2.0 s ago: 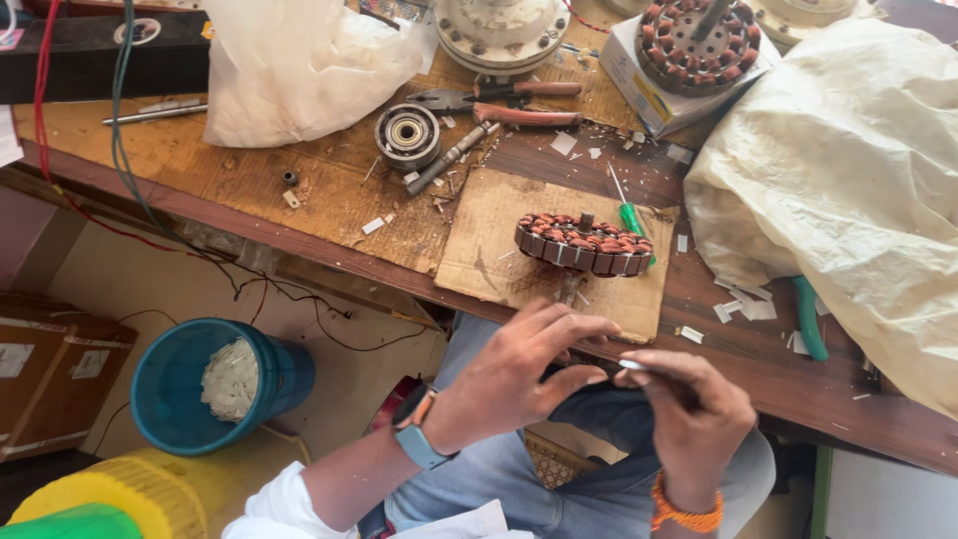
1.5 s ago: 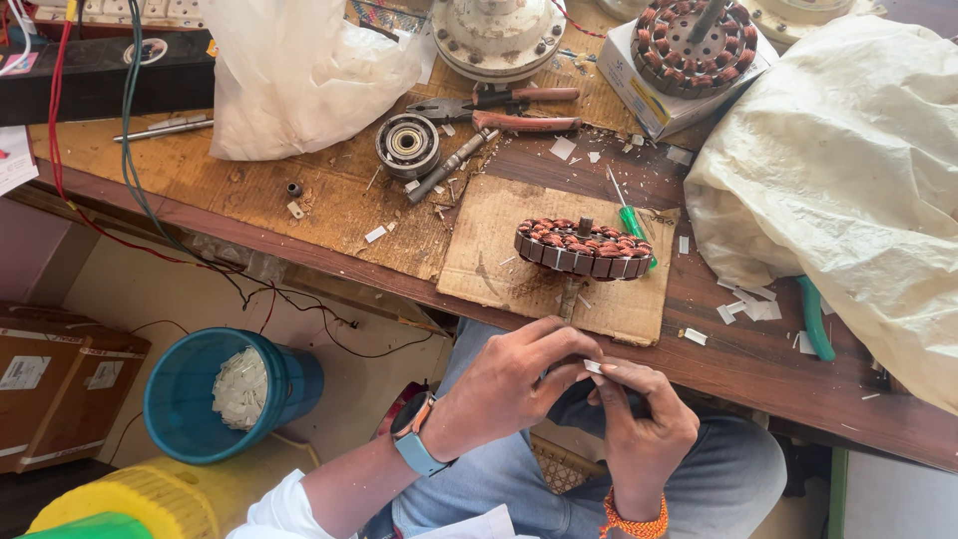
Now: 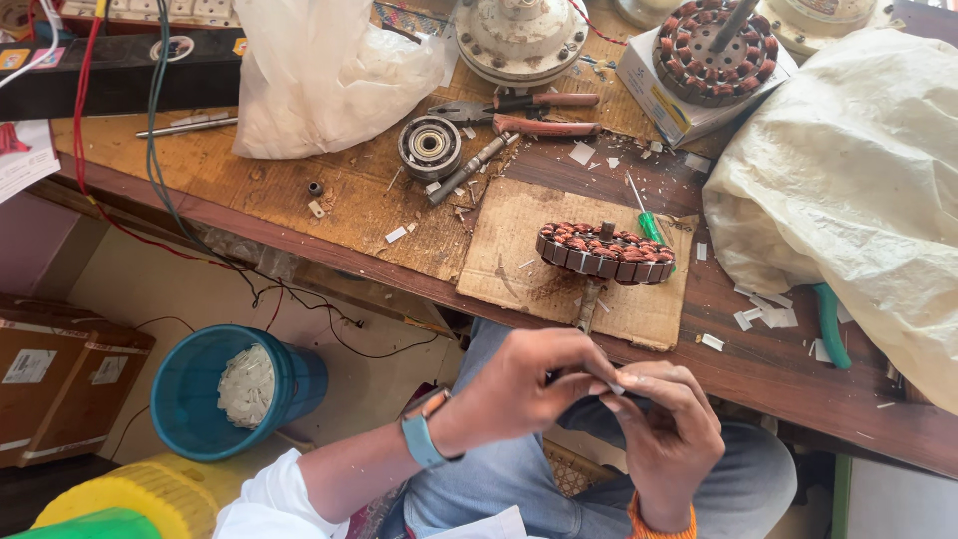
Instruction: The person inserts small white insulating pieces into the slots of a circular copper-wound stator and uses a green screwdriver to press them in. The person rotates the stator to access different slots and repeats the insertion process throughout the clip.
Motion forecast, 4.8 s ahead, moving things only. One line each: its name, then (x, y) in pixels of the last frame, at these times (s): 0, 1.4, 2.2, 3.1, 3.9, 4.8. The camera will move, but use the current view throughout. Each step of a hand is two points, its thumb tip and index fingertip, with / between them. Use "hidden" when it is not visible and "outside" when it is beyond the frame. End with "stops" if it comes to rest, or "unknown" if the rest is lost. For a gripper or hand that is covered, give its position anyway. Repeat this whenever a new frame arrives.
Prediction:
copper-wound stator with shaft: (605, 256) (613, 262) (634, 263) (640, 265) (631, 280) (614, 257)
small white insulating piece: (615, 388) (639, 290) (659, 295) (666, 301) (649, 310) (628, 276)
left hand: (605, 391)/(616, 373) (608, 297)/(640, 246) (627, 297)/(663, 247) (638, 302)/(667, 253) (630, 314)/(663, 266) (623, 279)/(620, 221)
right hand: (609, 393)/(631, 383) (647, 288)/(649, 292) (673, 299)/(678, 294) (673, 313)/(674, 304) (643, 311)/(680, 283) (631, 273)/(655, 232)

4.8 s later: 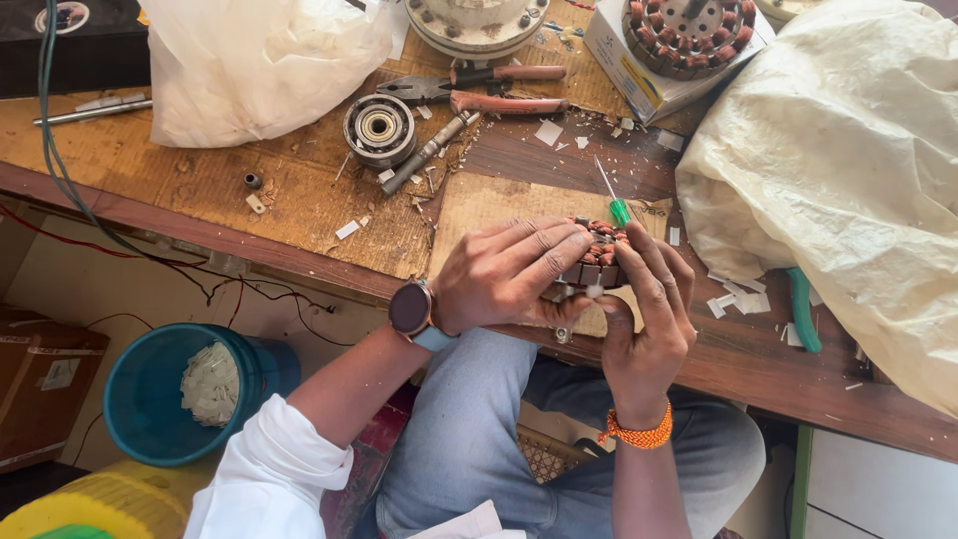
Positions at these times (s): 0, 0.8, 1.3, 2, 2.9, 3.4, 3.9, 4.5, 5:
copper-wound stator with shaft: (581, 258) (591, 246) (599, 272) (590, 234) (595, 219) (588, 235) (598, 234) (595, 256) (615, 255)
green screwdriver: (617, 210) (617, 210) (617, 210) (752, 245) (737, 304) (736, 251) (731, 267) (745, 320) (723, 343)
left hand: (588, 292)/(583, 230) (603, 280)/(589, 226) (608, 310)/(596, 257) (580, 307)/(607, 198) (618, 276)/(647, 201) (615, 294)/(640, 225) (623, 290)/(648, 223) (611, 318)/(639, 247) (641, 305)/(659, 248)
right hand: (596, 289)/(622, 241) (607, 270)/(626, 240) (641, 294)/(646, 259) (746, 234)/(774, 205) (713, 269)/(832, 237) (667, 237)/(716, 193) (667, 249)/(699, 226) (699, 297)/(737, 282) (681, 309)/(709, 307)

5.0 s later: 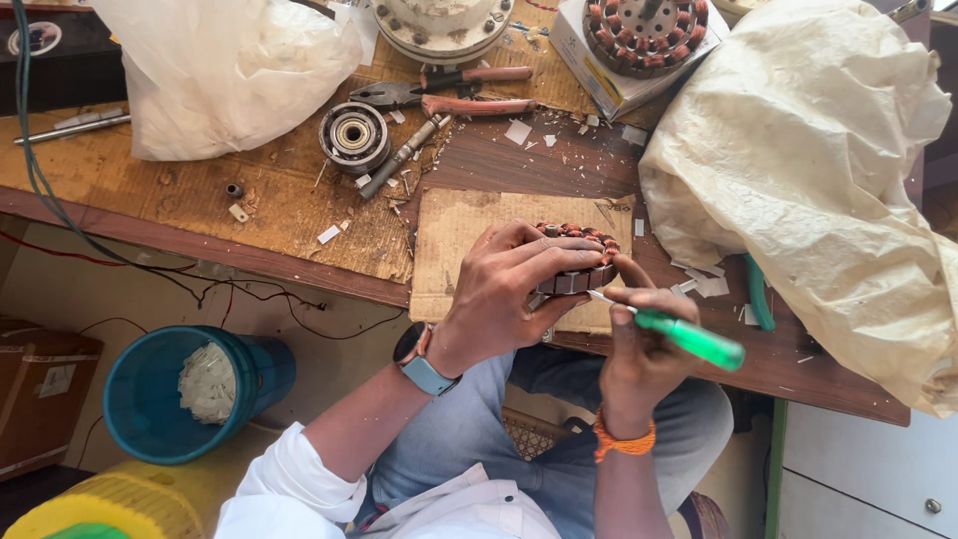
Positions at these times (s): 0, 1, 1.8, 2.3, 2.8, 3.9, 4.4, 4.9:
copper-wound stator with shaft: (561, 260) (559, 273) (564, 269) (564, 263) (557, 271) (575, 278) (577, 274) (590, 286)
green screwdriver: (668, 326) (694, 306) (679, 329) (670, 302) (658, 327) (687, 360) (671, 362) (691, 375)
left hand: (585, 301)/(595, 255) (589, 320)/(597, 241) (602, 315)/(609, 261) (601, 310)/(601, 257) (595, 316)/(599, 263) (597, 326)/(613, 273) (604, 316)/(617, 273) (622, 326)/(635, 287)
right hand: (618, 303)/(642, 301) (647, 292)/(670, 278) (627, 290)/(652, 285) (617, 273)/(644, 259) (607, 287)/(633, 271) (633, 323)/(655, 316) (621, 323)/(639, 325) (650, 328)/(670, 326)

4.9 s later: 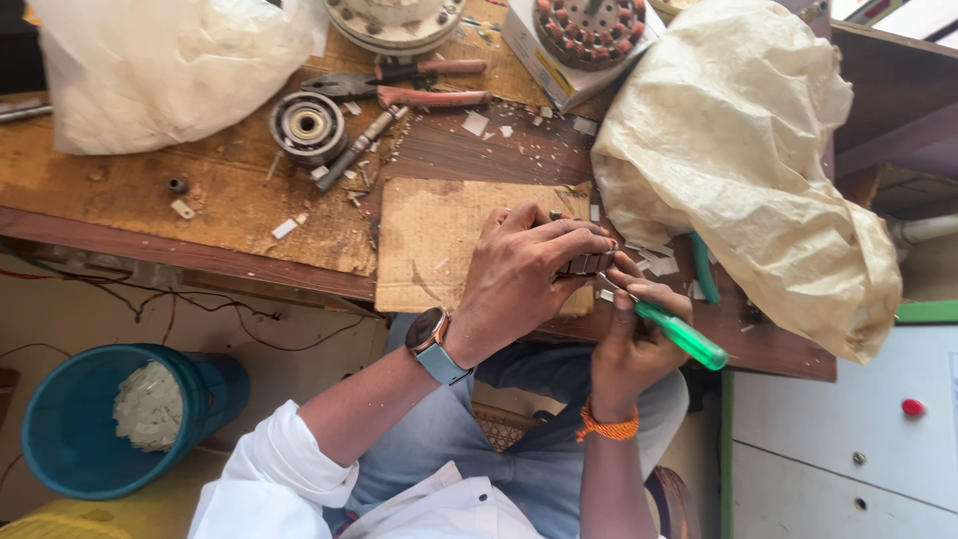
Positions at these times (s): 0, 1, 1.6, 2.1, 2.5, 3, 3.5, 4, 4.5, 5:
copper-wound stator with shaft: (564, 247) (546, 242) (536, 230) (538, 229) (536, 228) (526, 221) (530, 227) (533, 225) (542, 245) (558, 247)
green screwdriver: (663, 320) (656, 308) (634, 304) (631, 303) (667, 264) (650, 241) (652, 230) (656, 233) (660, 232) (669, 293)
left hand: (596, 285)/(607, 244) (550, 280)/(566, 223) (551, 267)/(571, 215) (554, 267)/(572, 215) (551, 266)/(580, 210) (547, 259)/(561, 204) (548, 263)/(569, 213) (551, 262)/(576, 215) (534, 275)/(559, 211) (551, 273)/(576, 219)
right hand: (621, 285)/(639, 283) (614, 289)/(630, 282) (587, 272)/(596, 270) (585, 272)/(599, 270) (619, 247)/(638, 239) (596, 228)/(609, 219) (596, 222)/(610, 208) (605, 223)/(622, 209) (631, 230)/(636, 213) (624, 278)/(635, 265)

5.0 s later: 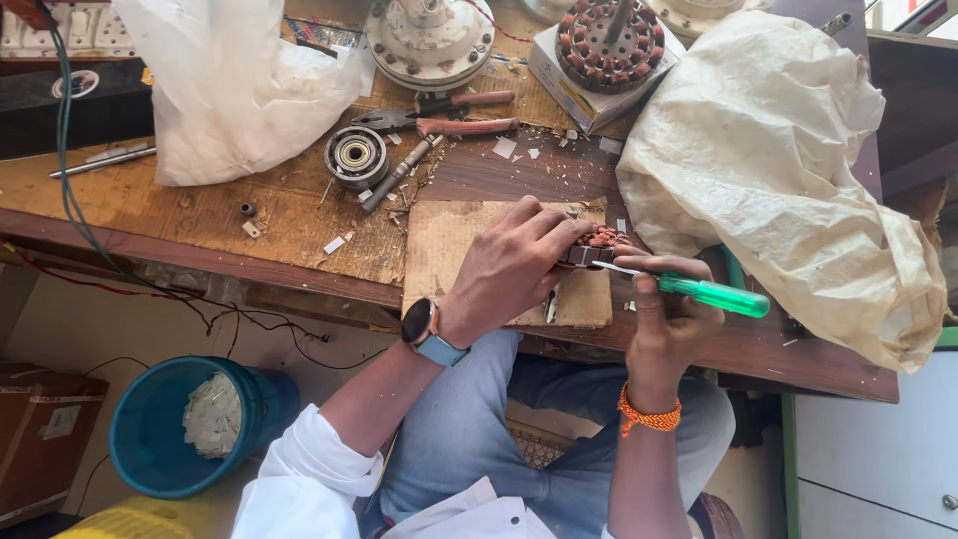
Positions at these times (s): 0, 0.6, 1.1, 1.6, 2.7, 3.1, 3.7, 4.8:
copper-wound stator with shaft: (575, 247) (570, 237) (570, 235) (572, 238) (568, 230) (564, 228) (570, 229) (574, 250)
green screwdriver: (684, 287) (656, 301) (651, 309) (693, 300) (685, 252) (663, 242) (677, 220) (716, 299)
left hand: (570, 273)/(590, 220) (581, 270)/(603, 223) (578, 267)/(603, 221) (579, 271)/(609, 223) (576, 266)/(602, 216) (576, 262)/(599, 211) (574, 263)/(601, 214) (569, 273)/(596, 232)
right hand: (637, 273)/(650, 262) (609, 274)/(624, 267) (607, 276)/(619, 271) (644, 278)/(658, 271) (632, 240)/(642, 226) (609, 232)/(620, 218) (622, 214)/(640, 198) (687, 288)/(693, 277)

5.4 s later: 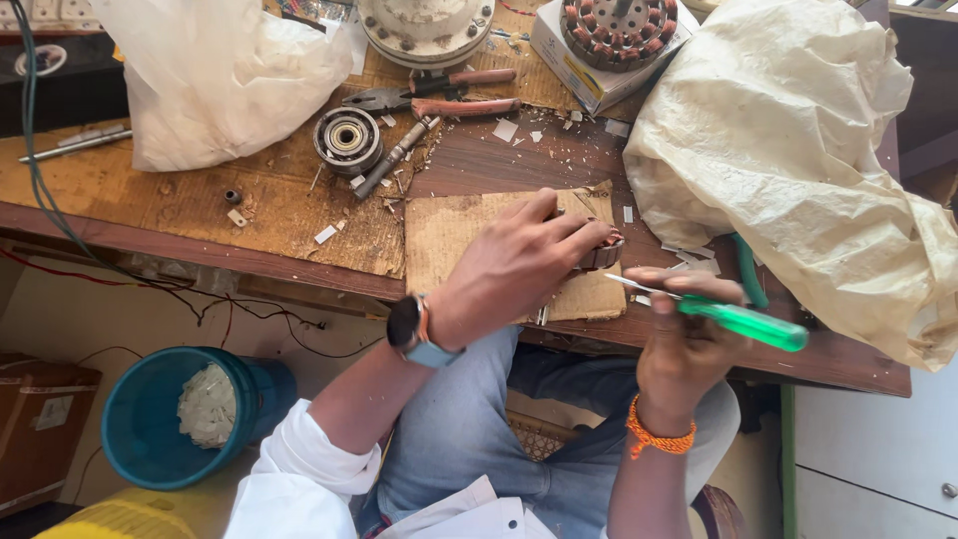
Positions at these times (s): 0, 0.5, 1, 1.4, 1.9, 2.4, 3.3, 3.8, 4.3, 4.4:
green screwdriver: (709, 310) (668, 306) (643, 321) (652, 323) (653, 317) (695, 287) (659, 251) (671, 245) (665, 309) (658, 312)
left hand: (568, 268)/(609, 224) (574, 282)/(601, 227) (583, 274)/(598, 229) (590, 276)/(605, 233) (585, 274)/(599, 234) (572, 286)/(593, 216) (575, 273)/(587, 230) (574, 282)/(594, 238) (564, 308)/(601, 246) (557, 307)/(599, 246)
right hand: (656, 290)/(675, 286) (617, 279)/(636, 275) (600, 286)/(619, 282) (607, 292)/(625, 288) (614, 286)/(627, 283) (649, 269)/(675, 262) (604, 241)/(628, 224) (618, 241)/(626, 232) (617, 290)/(632, 280) (606, 292)/(623, 282)

